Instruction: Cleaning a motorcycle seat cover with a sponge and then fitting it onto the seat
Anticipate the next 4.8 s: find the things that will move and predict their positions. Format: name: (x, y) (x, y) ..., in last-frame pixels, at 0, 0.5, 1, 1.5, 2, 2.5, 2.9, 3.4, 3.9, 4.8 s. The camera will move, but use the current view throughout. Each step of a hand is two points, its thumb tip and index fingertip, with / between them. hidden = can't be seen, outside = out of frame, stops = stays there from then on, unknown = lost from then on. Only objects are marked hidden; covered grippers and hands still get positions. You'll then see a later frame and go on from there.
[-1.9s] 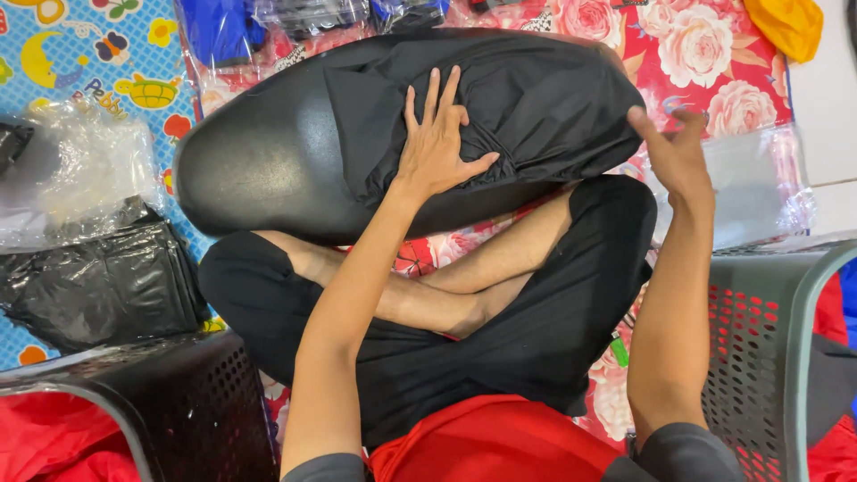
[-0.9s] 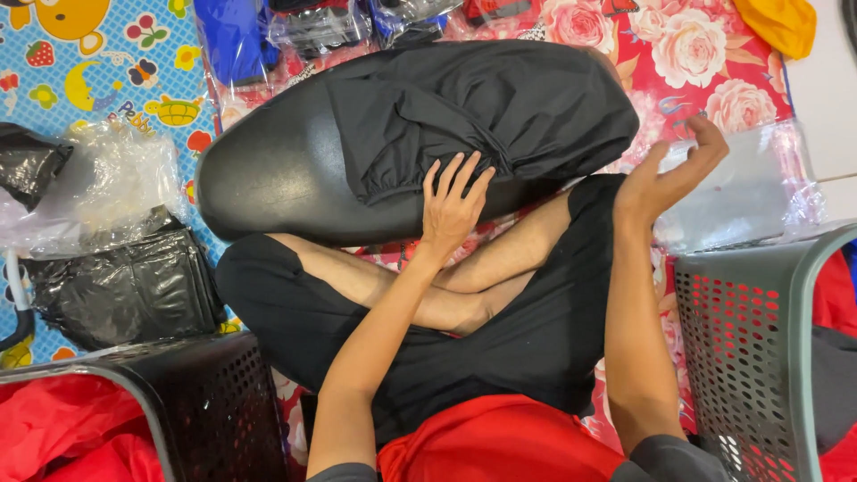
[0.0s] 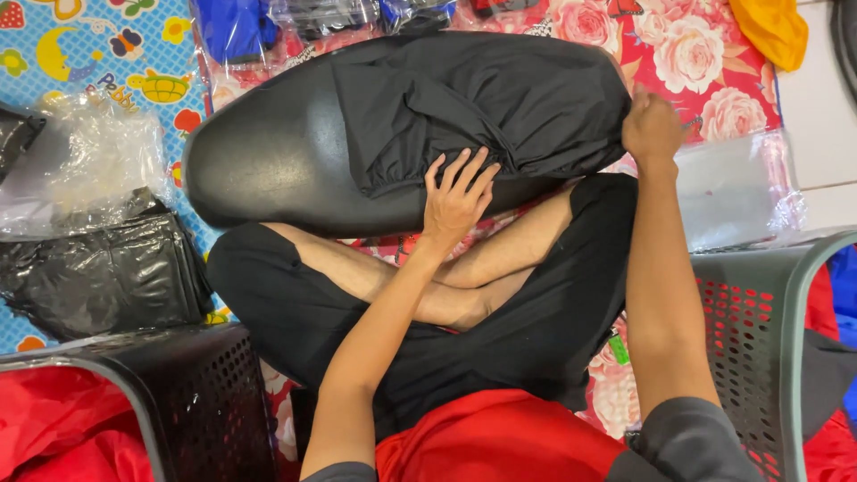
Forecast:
black fabric seat cover: (479, 110) (483, 109) (490, 104) (428, 101) (438, 106) (438, 107) (429, 108) (444, 106) (418, 110) (422, 109)
left hand: (485, 179)/(493, 161) (485, 181)/(493, 162) (486, 182)/(492, 161) (487, 198)/(480, 185) (492, 190)/(488, 176) (492, 181)/(490, 165) (491, 179)/(485, 170) (488, 176)/(485, 161) (462, 182)/(466, 186) (374, 177)/(372, 170)
right hand: (640, 89)/(637, 106) (627, 155)/(624, 144) (638, 106)/(674, 94) (416, 196)/(402, 141) (427, 157)/(404, 147) (486, 124)/(493, 124) (484, 122)/(485, 130) (520, 146)/(526, 141) (392, 148)/(386, 153) (429, 189)/(441, 186)

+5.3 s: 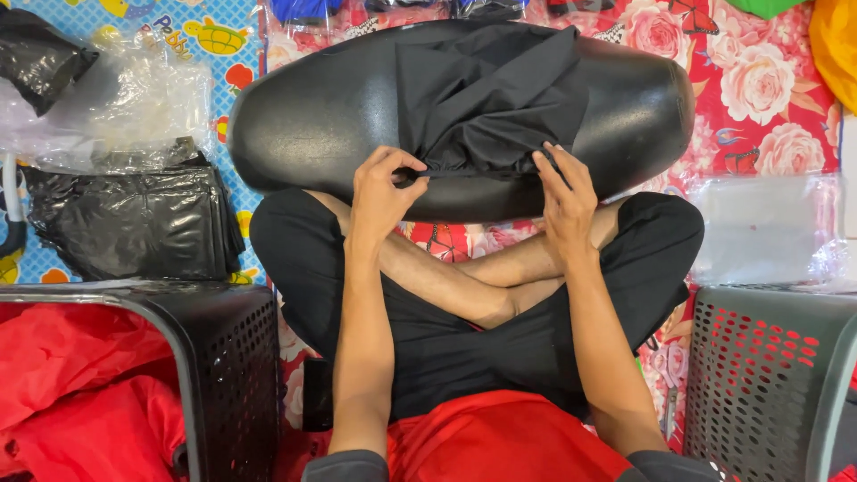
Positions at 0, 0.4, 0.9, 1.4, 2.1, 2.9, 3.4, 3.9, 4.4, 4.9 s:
black fabric seat cover: (489, 102) (488, 107) (495, 101) (495, 104) (514, 120) (509, 119) (499, 115) (502, 113) (503, 106) (503, 105)
left hand: (424, 181)/(422, 170) (425, 191)/(418, 175) (436, 172)/(408, 159) (439, 174)/(418, 167) (483, 202)/(456, 181) (426, 40)/(430, 78) (406, 29)/(416, 51) (458, 84)/(429, 74) (479, 138)/(434, 106) (515, 140)/(525, 111)
right hand: (544, 168)/(535, 152) (533, 174)/(539, 171) (546, 168)/(548, 168) (549, 169)/(581, 165) (593, 153)/(563, 161) (552, 110)/(560, 88) (546, 107)/(559, 82) (549, 104)/(552, 90) (574, 64)/(574, 78) (562, 83)/(549, 101)

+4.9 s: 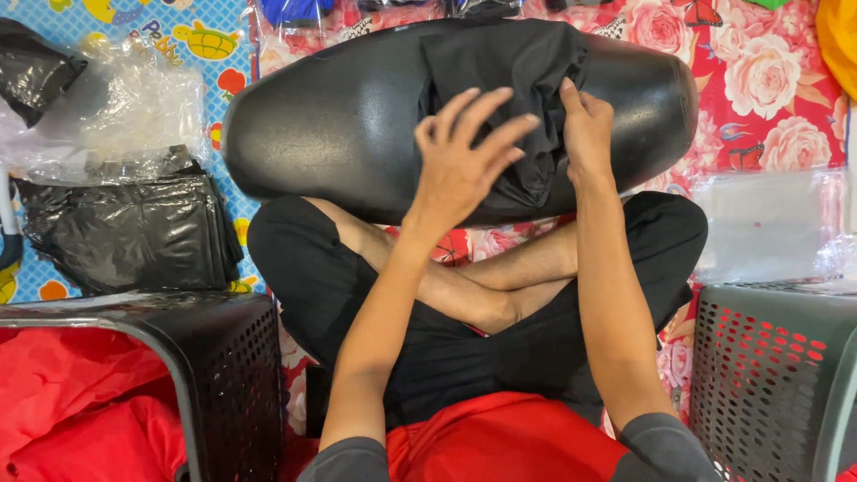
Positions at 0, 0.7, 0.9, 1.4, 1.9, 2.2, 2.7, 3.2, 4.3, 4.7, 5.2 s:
black fabric seat cover: (506, 107) (506, 114) (504, 115) (507, 118) (524, 123) (522, 119) (506, 113) stops
left hand: (521, 149)/(533, 119) (533, 190)/(526, 140) (511, 182)/(522, 147) (468, 213)/(508, 164) (489, 251)/(496, 143) (466, 109)/(444, 148) (456, 102)/(434, 142) (454, 102)/(454, 127) (426, 88)/(429, 116) (441, 88)/(431, 124) (429, 170)/(425, 167)
right hand: (569, 85)/(554, 103) (555, 201)/(547, 132) (553, 210)/(530, 144) (562, 186)/(532, 157) (597, 127)/(580, 136) (587, 106)/(584, 97) (584, 79)/(595, 107) (586, 80)/(576, 102) (565, 157)/(575, 117) (566, 134)/(572, 110) (575, 127)/(586, 107)

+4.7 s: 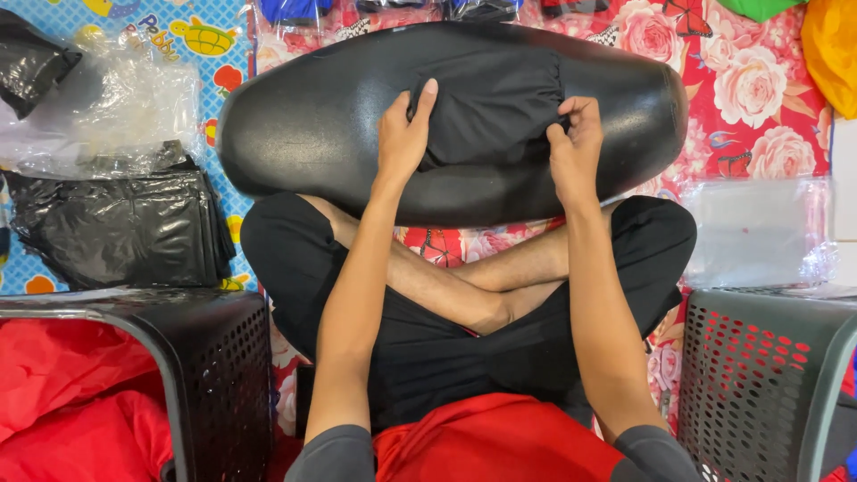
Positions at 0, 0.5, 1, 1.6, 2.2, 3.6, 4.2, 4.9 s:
black fabric seat cover: (490, 110) (493, 110) (485, 114) (479, 119) (481, 117) (489, 119) (484, 115) (472, 125)
left hand: (432, 88)/(424, 124) (422, 168)/(418, 165) (425, 136)/(419, 147) (416, 85)/(413, 108) (437, 89)/(442, 60) (532, 179)/(546, 74) (532, 181)/(538, 77) (456, 117)/(446, 66)
right hand: (554, 135)/(559, 111) (563, 128)/(574, 109) (570, 101)/(566, 114) (545, 79)/(562, 92) (555, 86)/(550, 68) (578, 105)/(582, 92) (565, 90)/(566, 70) (523, 106)/(519, 68)

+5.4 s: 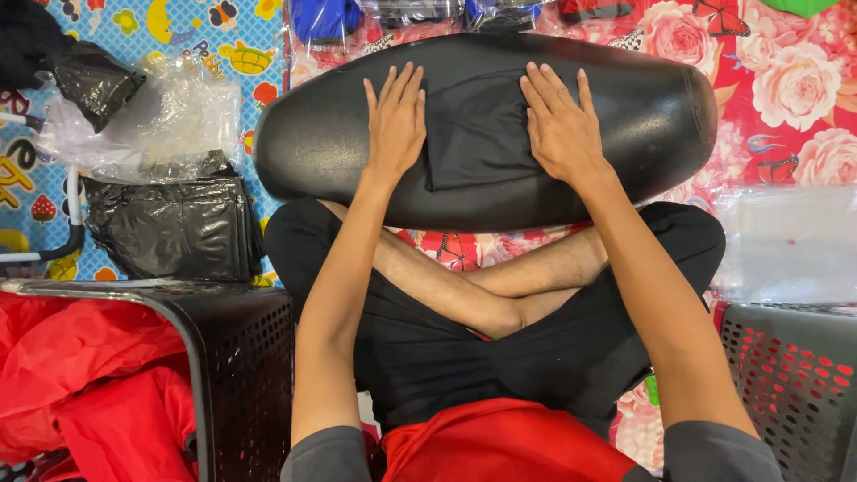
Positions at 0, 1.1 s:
left hand: (424, 95)/(420, 70) (403, 106)/(405, 88)

